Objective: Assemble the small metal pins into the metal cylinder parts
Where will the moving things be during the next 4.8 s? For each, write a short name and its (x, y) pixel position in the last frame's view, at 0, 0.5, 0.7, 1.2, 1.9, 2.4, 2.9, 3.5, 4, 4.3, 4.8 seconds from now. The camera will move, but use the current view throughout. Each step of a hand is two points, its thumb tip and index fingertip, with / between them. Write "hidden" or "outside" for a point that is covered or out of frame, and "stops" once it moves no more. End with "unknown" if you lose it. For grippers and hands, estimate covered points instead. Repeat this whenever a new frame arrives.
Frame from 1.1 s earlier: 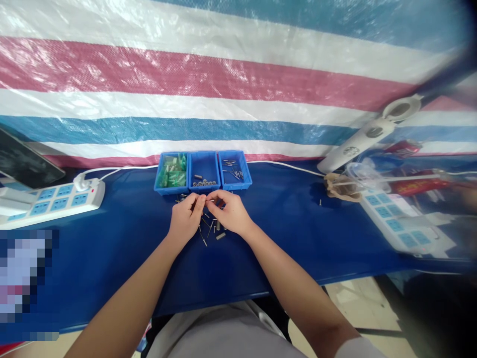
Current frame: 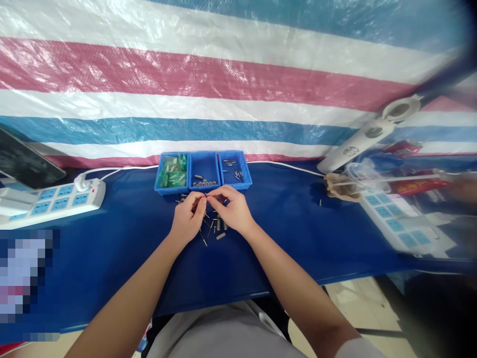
thin metal pin: hidden hidden hidden hidden (221, 204) (218, 201) (211, 199) stops
right hand: (209, 198)/(206, 197) (209, 196)/(210, 197) (209, 195)/(209, 201) (226, 179)/(221, 192) (231, 199)/(224, 197) (226, 202)/(224, 203) (218, 202)/(215, 203) (214, 200)/(209, 201) (213, 196)/(212, 203) (213, 199)/(207, 201) (212, 197)/(213, 205)

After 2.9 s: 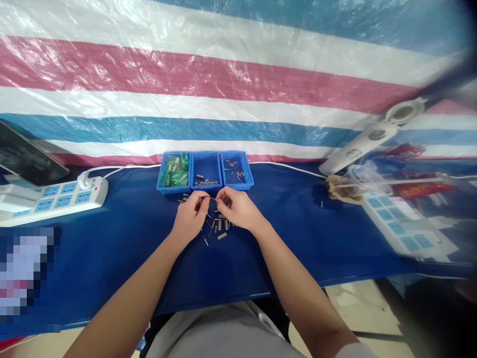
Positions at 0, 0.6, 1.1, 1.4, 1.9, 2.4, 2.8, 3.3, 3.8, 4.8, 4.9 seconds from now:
right hand: (220, 202)/(217, 202) (216, 199)/(211, 201) (215, 196)/(214, 203) (215, 199)/(209, 201) (214, 197)/(215, 205) (215, 198)/(211, 200) (214, 202)/(210, 201) (213, 201)/(209, 203) (215, 195)/(214, 194) stops

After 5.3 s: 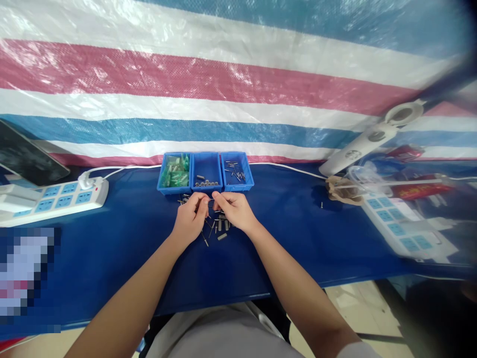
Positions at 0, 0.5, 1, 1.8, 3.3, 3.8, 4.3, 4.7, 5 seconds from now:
right hand: (214, 193)/(216, 211) (210, 198)/(211, 203) (208, 201)/(209, 200) (214, 194)/(217, 208) (221, 194)/(220, 192) (224, 205)/(217, 202) (225, 206)/(218, 203) (216, 205)/(212, 200) (216, 200)/(216, 197)

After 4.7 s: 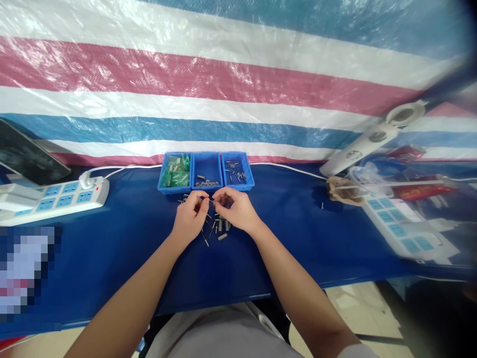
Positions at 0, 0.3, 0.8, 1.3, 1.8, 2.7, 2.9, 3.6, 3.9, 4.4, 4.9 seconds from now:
left hand: (208, 200)/(208, 198) (208, 200)/(207, 198) (206, 198)/(204, 208) (208, 199)/(208, 198) (204, 197)/(205, 207) (212, 202)/(210, 199) (210, 201)/(209, 204) (207, 199)/(205, 211) (202, 198)/(202, 215) (209, 202)/(209, 198) (203, 199)/(206, 203)
right hand: (217, 204)/(213, 199) (217, 199)/(217, 196) (214, 199)/(213, 197) (215, 197)/(213, 195) (211, 199)/(210, 197) (213, 195)/(213, 199) (213, 195)/(214, 204) (213, 196)/(211, 203) (208, 206)/(204, 207) (214, 195)/(215, 198) (213, 195)/(214, 203)

